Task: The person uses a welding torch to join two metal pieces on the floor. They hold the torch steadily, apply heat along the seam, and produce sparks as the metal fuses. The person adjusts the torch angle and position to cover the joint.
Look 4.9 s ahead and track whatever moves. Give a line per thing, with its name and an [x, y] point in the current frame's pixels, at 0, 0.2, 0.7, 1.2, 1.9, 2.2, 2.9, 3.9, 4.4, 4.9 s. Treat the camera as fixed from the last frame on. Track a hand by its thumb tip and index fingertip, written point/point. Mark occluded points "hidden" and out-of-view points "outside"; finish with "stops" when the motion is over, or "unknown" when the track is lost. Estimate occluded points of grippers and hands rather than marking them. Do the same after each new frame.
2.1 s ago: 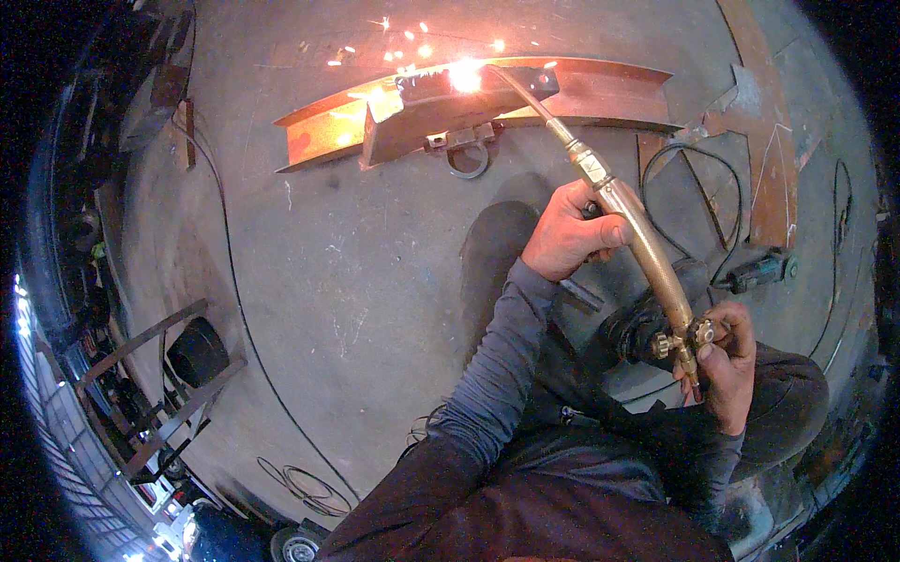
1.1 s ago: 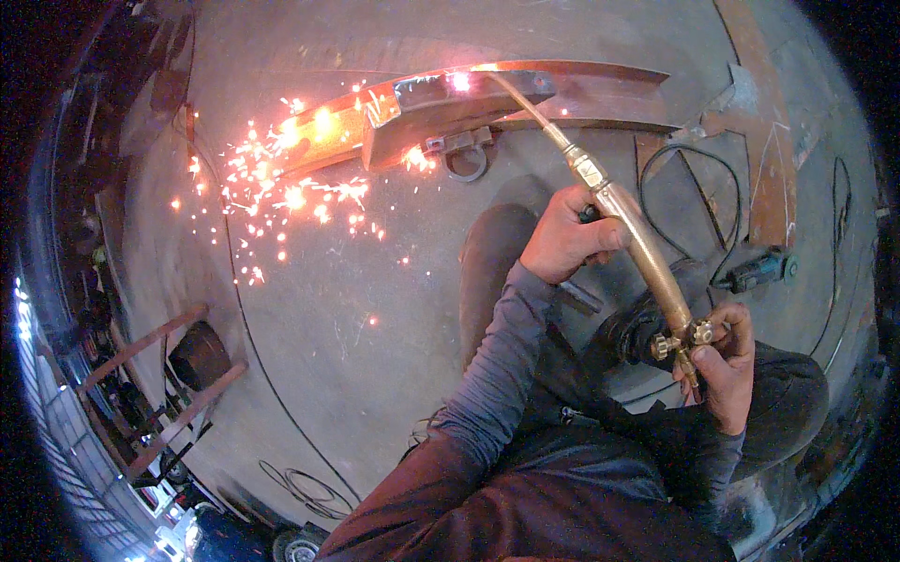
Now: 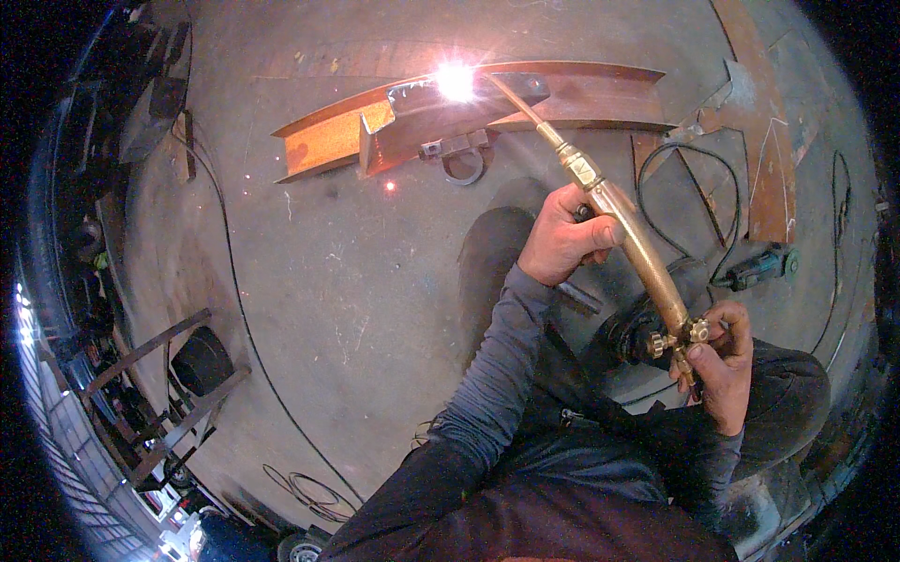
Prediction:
left hand: [622, 227]/[621, 208] [622, 228]/[621, 209] [623, 230]/[623, 212] [624, 234]/[625, 214] [629, 235]/[627, 215] [629, 235]/[626, 215] [629, 235]/[626, 216] [627, 238]/[628, 219] stops

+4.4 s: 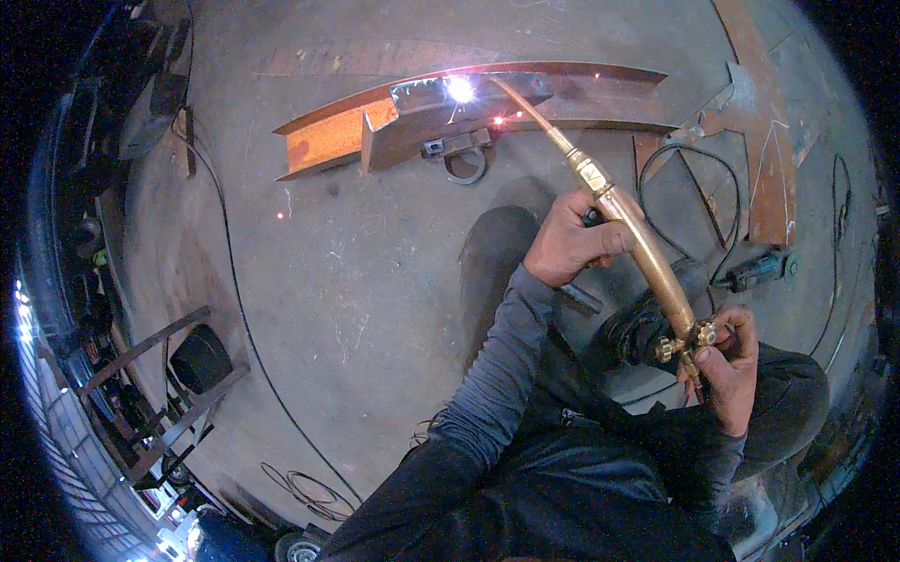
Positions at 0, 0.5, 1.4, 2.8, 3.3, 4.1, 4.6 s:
brass gas torch: [620, 208] [622, 209] [624, 210] [625, 211] [626, 210] [763, 224] hidden
green lighter: [592, 216] [593, 217] [593, 217] [594, 218] [596, 217] [596, 187] hidden
left hand: [634, 235]/[633, 215] [636, 238]/[631, 218] [635, 237]/[632, 217] [636, 240]/[633, 219] [637, 238]/[635, 213] [649, 197]/[649, 178] [571, 205]/[568, 201]
right hand: [699, 349]/[714, 322] [702, 350]/[714, 316] [701, 350]/[715, 322] [703, 353]/[713, 317] [700, 350]/[717, 321] [743, 372]/[767, 277] [858, 311]/[846, 279]

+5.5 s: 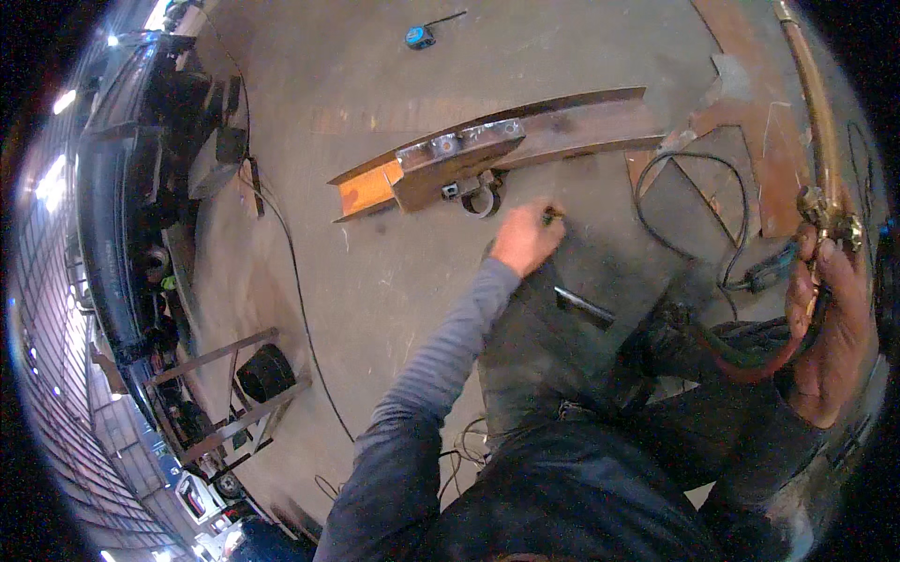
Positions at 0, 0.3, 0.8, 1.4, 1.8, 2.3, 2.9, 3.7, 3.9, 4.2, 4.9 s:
brass gas torch: [818, 105] [776, 90] [774, 106] [772, 104] [775, 106] [765, 96] [738, 57] [739, 31] [700, 24] [730, 40] [738, 68]
small bolt: [553, 215] [419, 168] [423, 140] [418, 128] [415, 119] [410, 107] [414, 301] [457, 342] [453, 346] [446, 351] [446, 351]
left hand: [559, 223]/[556, 210] [413, 160]/[412, 147] [426, 131]/[421, 122] [436, 137]/[441, 127] [433, 135]/[442, 128] [414, 98]/[404, 89] [432, 292]/[432, 292] [464, 334]/[462, 331] [460, 349]/[457, 346] [433, 310]/[435, 313] [386, 170]/[415, 177]
right hand: [830, 237]/[817, 215] [804, 258]/[795, 186] [795, 256]/[788, 188] [794, 250]/[787, 195] [792, 255]/[782, 206] [785, 257]/[785, 188] [786, 254]/[785, 172] [792, 202]/[795, 155] [756, 223]/[749, 163] [771, 255]/[780, 173] [768, 256]/[781, 180]

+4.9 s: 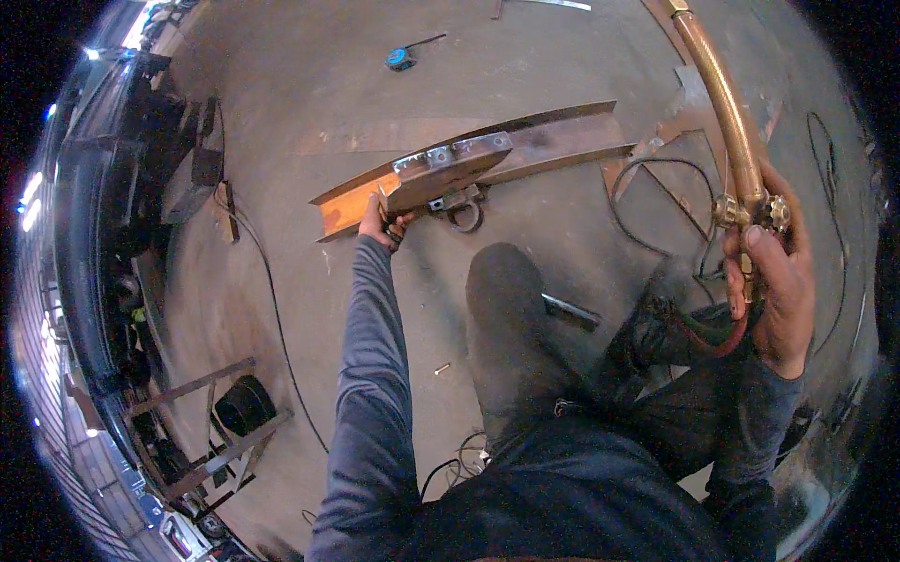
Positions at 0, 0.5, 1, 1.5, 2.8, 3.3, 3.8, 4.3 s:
brass gas torch: [717, 84] [713, 85] [717, 87] [717, 86] [707, 64] [711, 62] [706, 57] [694, 35]
steel bracket plate with square hole and white marks: [440, 177] [440, 178] [455, 211] [436, 218] [406, 204] [383, 220] [353, 302] [370, 318]
green lighter: [395, 235] [392, 235] [409, 255] [425, 291] hidden hidden [403, 327] [424, 322]
left hand: [372, 192]/[400, 199] [382, 200]/[395, 204] [401, 219]/[411, 223] [407, 252]/[412, 251] [447, 230]/[429, 227] [422, 234]/[409, 233] [371, 314]/[375, 310] [396, 314]/[397, 304]
right hand: [752, 223]/[753, 167] [751, 222]/[753, 167] [751, 221]/[750, 168] [754, 220]/[750, 164] [765, 198]/[748, 159] [768, 193]/[753, 156] [764, 188]/[752, 152] [763, 188]/[757, 145]

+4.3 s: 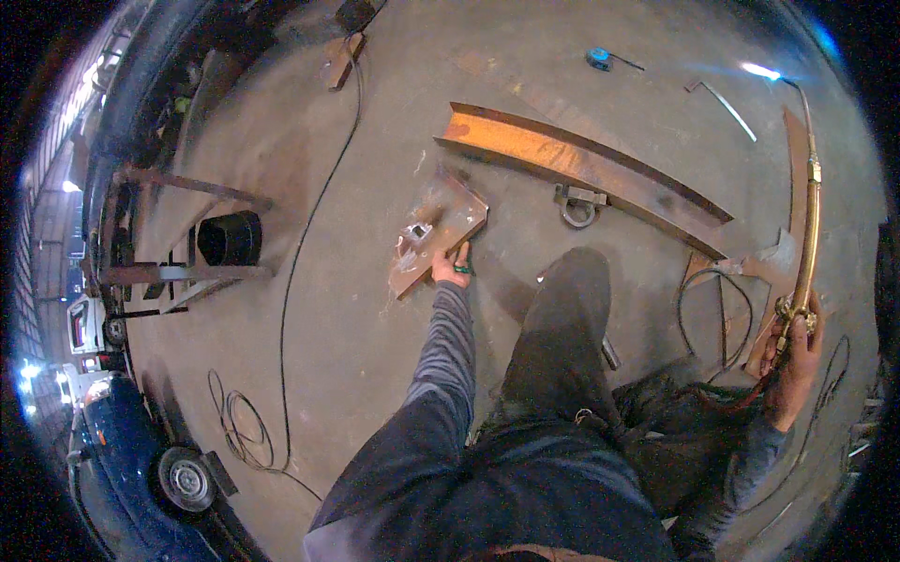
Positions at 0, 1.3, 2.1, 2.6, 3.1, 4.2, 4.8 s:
brass gas torch: [813, 211] [769, 197] [772, 193] [767, 189] [758, 196] [783, 190] [772, 231]
left hand: [443, 247]/[448, 240] [770, 307]/[761, 323] [766, 301]/[754, 323] [764, 298]/[752, 316] [754, 304]/[744, 288] [437, 298]/[441, 300] [431, 351]/[428, 358]
right hand: [800, 313]/[806, 292] [805, 323]/[810, 278] [800, 321]/[797, 280] [791, 313]/[785, 283] [785, 300]/[783, 285] [786, 289]/[801, 265] [779, 308]/[788, 279]

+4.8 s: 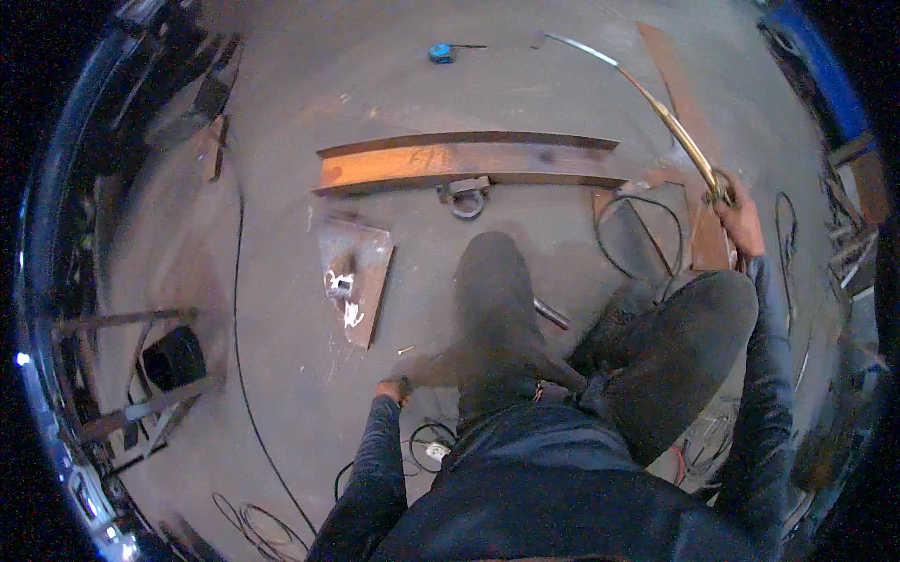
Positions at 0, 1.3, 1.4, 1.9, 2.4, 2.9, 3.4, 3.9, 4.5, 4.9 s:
brass gas torch: [681, 135] [616, 176] [617, 182] [603, 205] [573, 171] [573, 171] [573, 171] [573, 171] hidden hidden
left hand: [405, 386]/[406, 394] [400, 389]/[394, 393] [402, 383]/[396, 386] [415, 368]/[401, 375] [414, 370]/[404, 373] [393, 350]/[395, 353] [416, 349]/[412, 347] [353, 374]/[352, 381] [307, 285]/[301, 292] [314, 285]/[308, 292]
right hand: [718, 203]/[716, 172] [640, 229]/[644, 210] [647, 239]/[655, 220] [599, 288]/[601, 267] [491, 293]/[483, 275] [429, 288]/[423, 281] [441, 260]/[443, 258] [367, 267]/[368, 267] [241, 186]/[239, 180] [222, 179]/[216, 164]

